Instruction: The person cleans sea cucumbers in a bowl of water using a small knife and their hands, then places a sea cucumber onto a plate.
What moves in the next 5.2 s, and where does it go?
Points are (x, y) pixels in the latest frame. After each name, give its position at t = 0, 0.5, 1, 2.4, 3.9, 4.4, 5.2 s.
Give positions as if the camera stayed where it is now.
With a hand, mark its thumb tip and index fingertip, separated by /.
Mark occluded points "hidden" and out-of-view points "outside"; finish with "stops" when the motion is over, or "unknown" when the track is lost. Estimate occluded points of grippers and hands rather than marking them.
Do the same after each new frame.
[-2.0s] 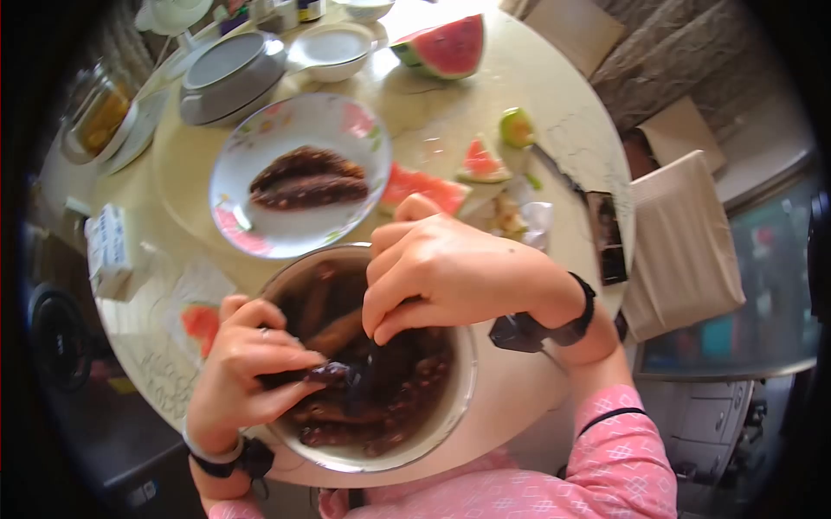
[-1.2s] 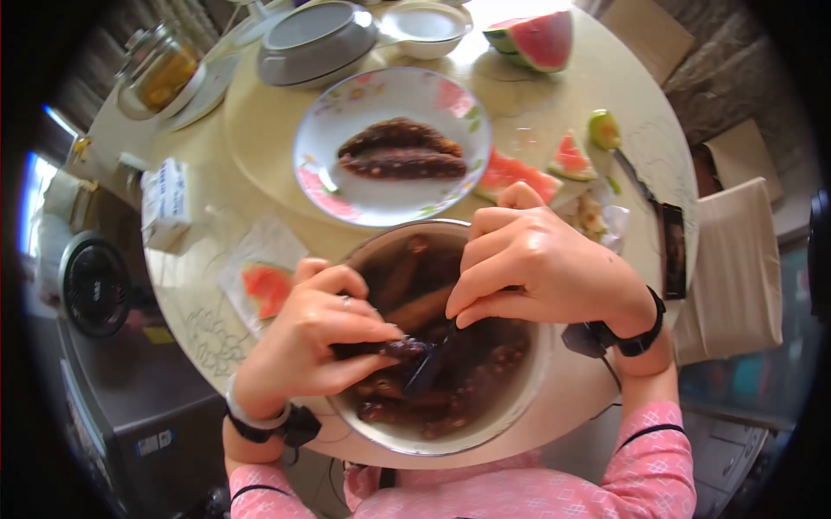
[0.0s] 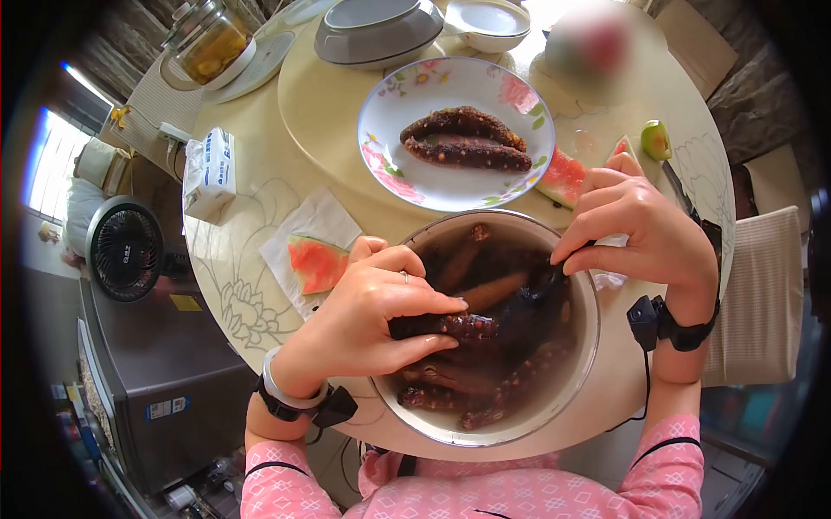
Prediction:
dark bumpy sea cucumber: (444, 327) (440, 312) (445, 312) (433, 317) (437, 315) (455, 319) (428, 319)
small black knife: (543, 283) (552, 293) (533, 321) (481, 312) (499, 307) (526, 314) (462, 318)
left hand: (438, 340)/(456, 308) (438, 335)/(446, 300) (437, 332)/(448, 300) (433, 334)/(443, 309) (438, 333)/(447, 305) (438, 333)/(449, 308) (425, 329)/(439, 307)
right hand: (569, 270)/(565, 258) (579, 277)/(571, 267) (549, 307)/(550, 297) (512, 278)/(518, 266) (528, 275)/(534, 266) (553, 280)/(561, 272) (502, 282)/(508, 279)

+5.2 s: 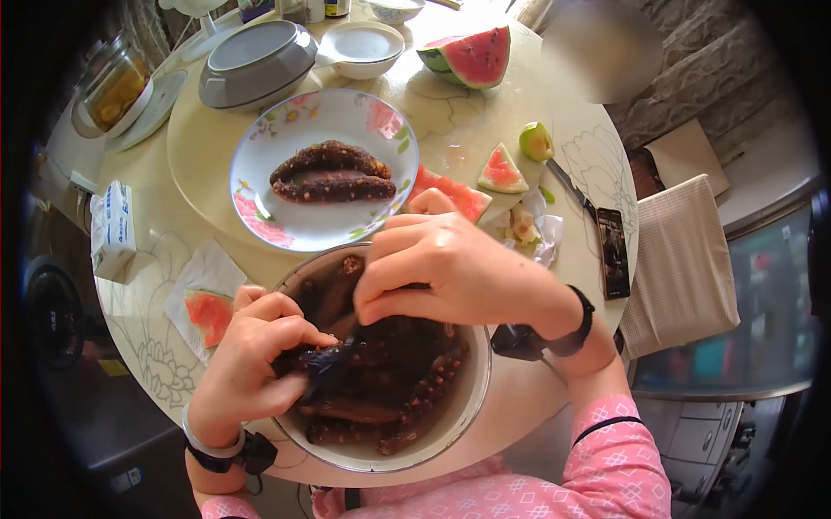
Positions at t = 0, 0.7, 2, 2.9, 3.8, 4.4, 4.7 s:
small black knife: (340, 353) (405, 338) (337, 349) (414, 343) (352, 338) (414, 343) (357, 335)
right hand: (372, 313)/(379, 309) (417, 321)/(423, 310) (370, 312)/(379, 302) (426, 318)/(438, 310) (387, 305)/(399, 296) (433, 319)/(443, 307) (394, 296)/(404, 291)

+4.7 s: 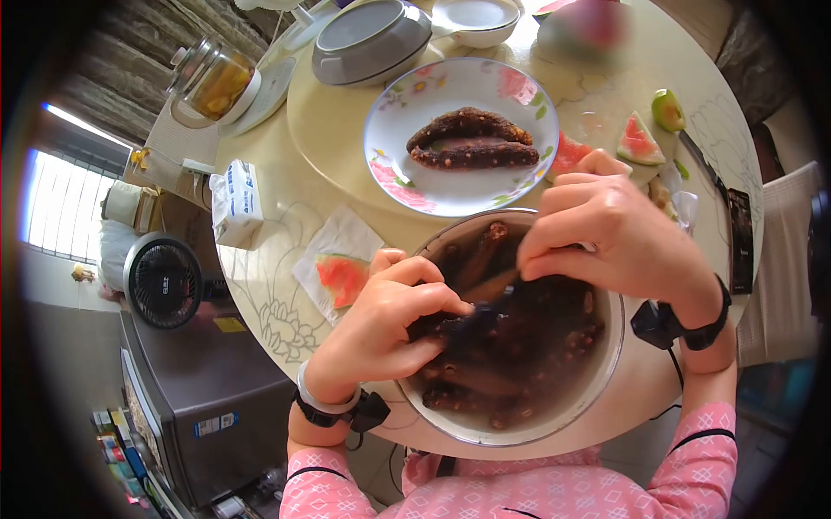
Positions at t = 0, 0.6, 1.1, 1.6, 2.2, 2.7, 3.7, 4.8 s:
dark bumpy sea cucumber: (445, 327) (463, 325) (460, 323) (464, 327) (453, 330) (464, 330) (463, 332) (458, 334)
small black knife: (496, 304) (563, 293) (564, 307) (551, 304) (496, 313) (533, 297) (529, 303) (537, 279)
left hand: (455, 337)/(463, 310) (458, 338)/(468, 312) (463, 340)/(477, 310) (465, 338)/(478, 309) (463, 341)/(476, 312) (464, 341)/(478, 311) (464, 339)/(479, 314) (463, 350)/(472, 317)
right hand: (537, 266)/(547, 262) (584, 259)/(593, 251) (589, 293)/(585, 279) (571, 283)/(580, 262) (526, 287)/(545, 268) (554, 275)/(569, 260) (554, 284)/(567, 265) (569, 257)/(586, 239)

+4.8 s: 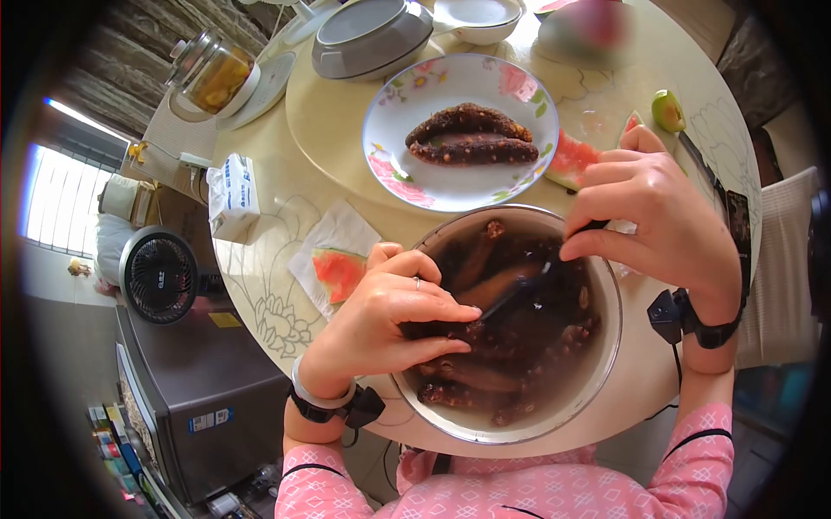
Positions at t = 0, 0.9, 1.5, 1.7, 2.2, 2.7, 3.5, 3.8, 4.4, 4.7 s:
dark bumpy sea cucumber: (454, 331) (433, 330) (454, 332) (445, 332) (463, 332) (469, 334) (460, 332) (440, 332) (449, 333) (459, 332)
small black knife: (535, 276) (487, 308) (535, 304) (510, 301) (566, 284) (573, 274) (521, 295) (494, 301) (500, 311) (531, 310)
right hand: (567, 254)/(585, 237) (522, 284)/(536, 273) (557, 279)/(570, 261) (537, 276)/(553, 260) (603, 256)/(603, 243) (601, 241)/(614, 229) (546, 268)/(558, 247) (528, 261)/(541, 240) (527, 279)/(539, 259) (550, 285)/(560, 260)

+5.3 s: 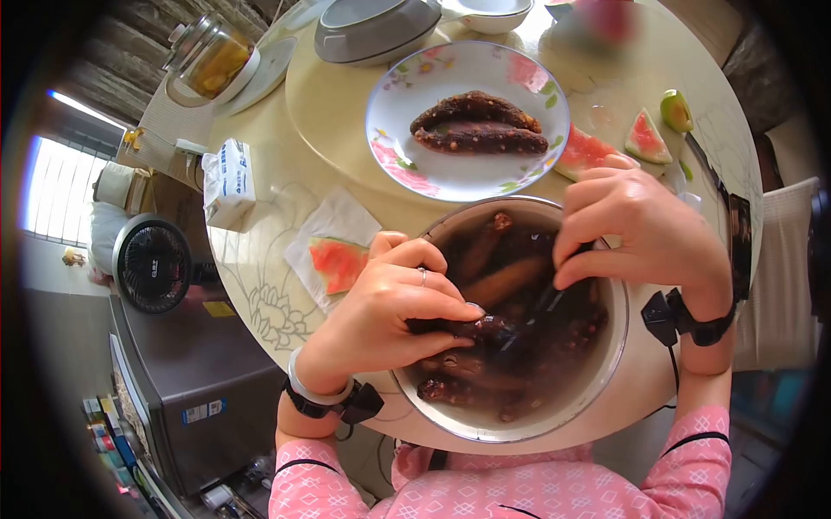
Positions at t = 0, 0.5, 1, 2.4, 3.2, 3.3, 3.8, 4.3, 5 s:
dark bumpy sea cucumber: (465, 330) (472, 332) (466, 327) (444, 324) (475, 328) (469, 328) (478, 328) (463, 326) (463, 326)
small black knife: (543, 306) (590, 285) (570, 292) (502, 300) (588, 288) (582, 287) (503, 297) (516, 295) (538, 296)
right hand: (559, 279)/(568, 257) (614, 255)/(622, 234) (595, 269)/(604, 246) (541, 262)/(550, 249) (605, 265)/(616, 244) (604, 257)/(614, 235) (540, 260)/(558, 241) (548, 263)/(553, 243) (549, 267)/(559, 251)

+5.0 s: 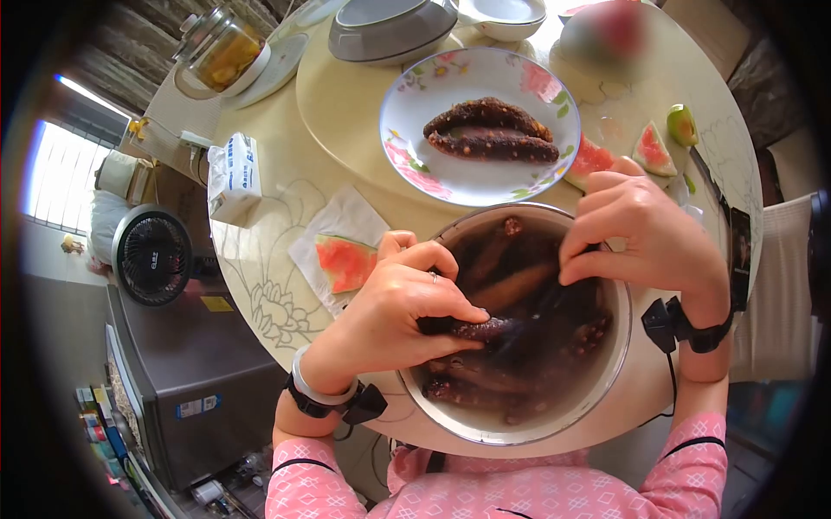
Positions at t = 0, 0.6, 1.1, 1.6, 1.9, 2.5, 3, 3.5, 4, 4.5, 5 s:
dark bumpy sea cucumber: (470, 328) (452, 326) (466, 327) (473, 329) (455, 329) (471, 333) (473, 337) (489, 334) (492, 341) (486, 350) (473, 367)
small black knife: (545, 301) (500, 304) (546, 301) (589, 287) (530, 297) (588, 289) (579, 300) (576, 299) (553, 310) (559, 318) (572, 290)
left hand: (473, 336)/(475, 316) (465, 337)/(474, 319) (471, 334)/(477, 317) (468, 340)/(475, 318) (466, 338)/(473, 316) (468, 342)/(476, 321) (453, 345)/(470, 322) (468, 339)/(483, 318) (475, 339)/(489, 323) (457, 348)/(481, 337) (457, 375)/(466, 349)
right hand: (558, 273)/(567, 258) (534, 272)/(544, 260) (571, 266)/(578, 254) (611, 260)/(619, 242) (565, 273)/(575, 256) (615, 264)/(628, 245) (596, 282)/(607, 261) (597, 274)/(605, 259) (577, 288)/(589, 272) (578, 296)/(589, 277) (600, 259)/(609, 242)

